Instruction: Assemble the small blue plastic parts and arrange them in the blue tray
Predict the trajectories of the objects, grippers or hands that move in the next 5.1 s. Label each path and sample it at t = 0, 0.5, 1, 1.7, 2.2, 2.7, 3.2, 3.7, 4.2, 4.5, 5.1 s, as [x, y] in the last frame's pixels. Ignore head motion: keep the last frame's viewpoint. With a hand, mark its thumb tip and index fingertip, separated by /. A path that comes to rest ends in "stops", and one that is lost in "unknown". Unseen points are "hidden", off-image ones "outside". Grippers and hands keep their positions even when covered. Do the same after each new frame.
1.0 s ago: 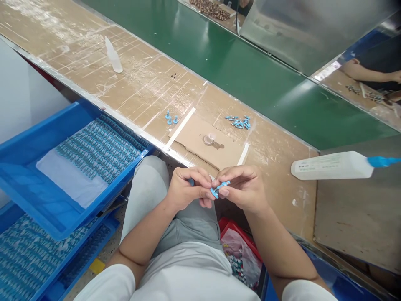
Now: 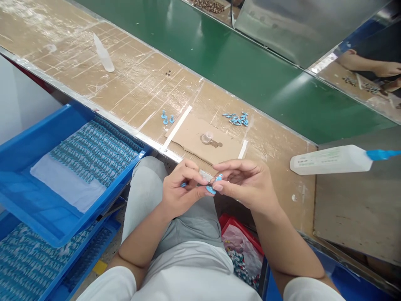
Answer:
blue plastic cap-and-stem assembly: [214, 185] [212, 188] [211, 188] [209, 173] [207, 138] [177, 109] stops
round blue plastic cap: hidden hidden hidden hidden hidden [137, 154] [141, 155] [164, 160] [182, 154] [176, 148] [176, 145]
round blue plastic cap: hidden hidden hidden hidden hidden [138, 159] [141, 161] [163, 166] [166, 164] [167, 163] [170, 161]
left hand: [212, 195]/[204, 184] [214, 203]/[208, 194] [215, 203]/[205, 192] [202, 186]/[207, 171] [165, 159]/[167, 145] [132, 149]/[138, 135] [133, 146]/[145, 133] [164, 151]/[173, 141] [180, 155]/[184, 148] [174, 149]/[174, 143] [174, 146]/[174, 141]
right hand: [214, 188]/[214, 169] [211, 193]/[209, 176] [211, 193]/[209, 176] [205, 178]/[216, 165] [209, 142]/[217, 134] [177, 108]/[180, 106] [158, 134]/[154, 128] [166, 162]/[163, 151] [186, 159]/[188, 139] [220, 112]/[220, 109] [224, 116]/[222, 114]

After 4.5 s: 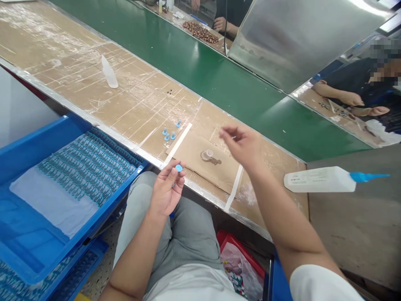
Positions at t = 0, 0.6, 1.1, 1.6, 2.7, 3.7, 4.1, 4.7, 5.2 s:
round blue plastic cap: [179, 168] [179, 165] hidden hidden hidden hidden [195, 183] [202, 183] [204, 180]
round blue plastic cap: [170, 183] [173, 181] [176, 184] [196, 206] hidden [189, 209] hidden hidden hidden
small blue plastic stem: hidden [221, 131] [235, 120] [235, 190] [238, 193] [223, 196] [219, 193] [208, 181] [210, 179]
left hand: [177, 170]/[177, 163] [177, 165]/[177, 160] [185, 173]/[185, 168] [221, 205]/[221, 196] [205, 193]/[209, 192] [200, 195]/[210, 184] [198, 184]/[200, 172] [205, 186]/[205, 174] [205, 185]/[205, 175]
right hand: [221, 134]/[221, 130] [222, 134]/[219, 131] [232, 125]/[233, 118] [235, 193]/[244, 186] [239, 195]/[247, 189] [226, 194]/[230, 189] [219, 195]/[225, 188] [210, 185]/[212, 177] [213, 180]/[214, 173]

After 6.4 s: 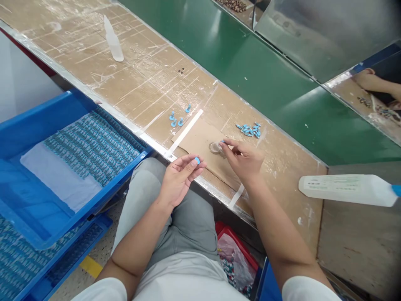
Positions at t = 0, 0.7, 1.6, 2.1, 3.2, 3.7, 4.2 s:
round blue plastic cap: [197, 161] [196, 159] [202, 166] [202, 167] [206, 175] [206, 178] [209, 185]
small blue plastic stem: [221, 144] [222, 144] [212, 168] [211, 168] [214, 175] [215, 176] [218, 180]
left hand: [197, 162]/[197, 156] [196, 163]/[196, 155] [202, 171]/[202, 162] [201, 172]/[201, 163] [208, 184]/[205, 172] [208, 187]/[204, 174] [212, 195]/[205, 180]
right hand: [224, 145]/[224, 141] [224, 146]/[227, 141] [212, 175]/[220, 168] [210, 175]/[217, 167] [211, 180]/[219, 174] [211, 181]/[218, 174] [214, 186]/[222, 178]

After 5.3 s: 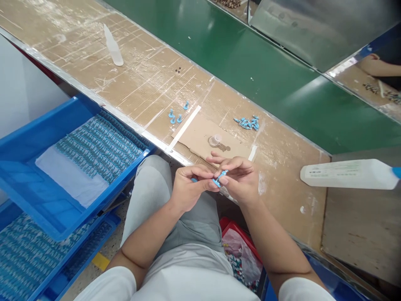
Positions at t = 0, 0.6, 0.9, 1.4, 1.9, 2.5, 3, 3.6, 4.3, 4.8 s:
round blue plastic cap: [216, 182] [220, 183] [218, 189] [216, 196] [218, 199] [216, 181] [212, 169] [212, 174] [215, 189] [213, 203]
round blue plastic cap: [194, 180] [196, 183] hidden hidden hidden [186, 182] hidden hidden hidden hidden
small blue plastic stem: [222, 175] [228, 173] [222, 178] [223, 185] [222, 186] [226, 175] [221, 171] [220, 177] [221, 182] [222, 193]
left hand: [216, 186]/[209, 177] [222, 188]/[216, 180] [220, 195]/[215, 187] [215, 195]/[214, 193] [219, 201]/[215, 196] [215, 185]/[207, 180] [212, 181]/[217, 169] [211, 184]/[218, 175] [214, 194]/[214, 185] [213, 204]/[211, 199]
right hand: [218, 179]/[224, 172] [223, 179]/[229, 170] [219, 184]/[223, 173] [220, 194]/[224, 182] [219, 196]/[224, 182] [223, 180]/[229, 170] [218, 178]/[227, 172] [215, 177]/[224, 181] [220, 189]/[222, 176] [215, 205]/[218, 190]

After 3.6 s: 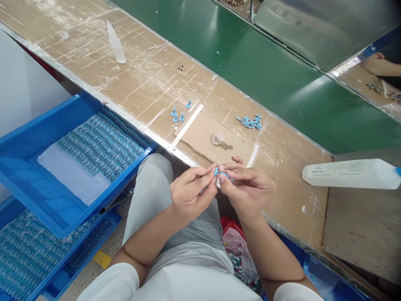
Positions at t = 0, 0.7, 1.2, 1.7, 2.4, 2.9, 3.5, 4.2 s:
round blue plastic cap: [216, 171] [219, 187] [217, 200] [223, 192] [220, 195] [211, 166] [216, 122] [194, 101]
small blue plastic stem: [224, 175] [225, 180] [226, 191] [227, 181] [223, 181] [222, 167] [223, 121] [195, 98]
left hand: [214, 182]/[222, 172] [218, 192]/[219, 182] [217, 202]/[216, 197] [220, 198]/[220, 193] [217, 194]/[218, 192] [211, 178]/[215, 163] [175, 157]/[177, 144] [159, 145]/[169, 137]
right hand: [218, 175]/[228, 179] [224, 187]/[226, 174] [219, 203]/[222, 188] [224, 188]/[224, 175] [219, 189]/[221, 176] [216, 171]/[226, 166] [224, 124]/[230, 119] [197, 100]/[202, 93]

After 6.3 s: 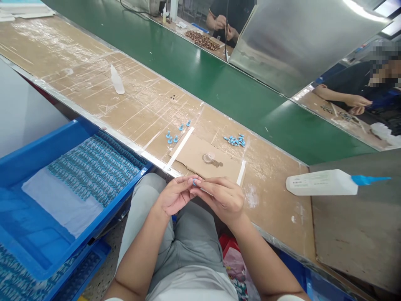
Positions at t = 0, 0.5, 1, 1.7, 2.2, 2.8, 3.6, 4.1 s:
round blue plastic cap: [195, 181] [190, 175] [190, 171] [190, 171] [188, 169] stops
small blue plastic stem: hidden hidden [224, 138] [225, 145] [221, 149] [215, 155] [213, 156] [212, 155]
left hand: [194, 181]/[198, 179] [187, 175]/[190, 171] [188, 175]/[190, 168] [189, 173]/[190, 167] [187, 172]/[187, 165] stops
right hand: [197, 192]/[196, 185] [227, 137]/[228, 132] [224, 141]/[222, 136] [226, 143]/[228, 141] [224, 150]/[224, 147] [219, 156]/[218, 153] [216, 157]/[215, 154] [216, 157]/[216, 154]

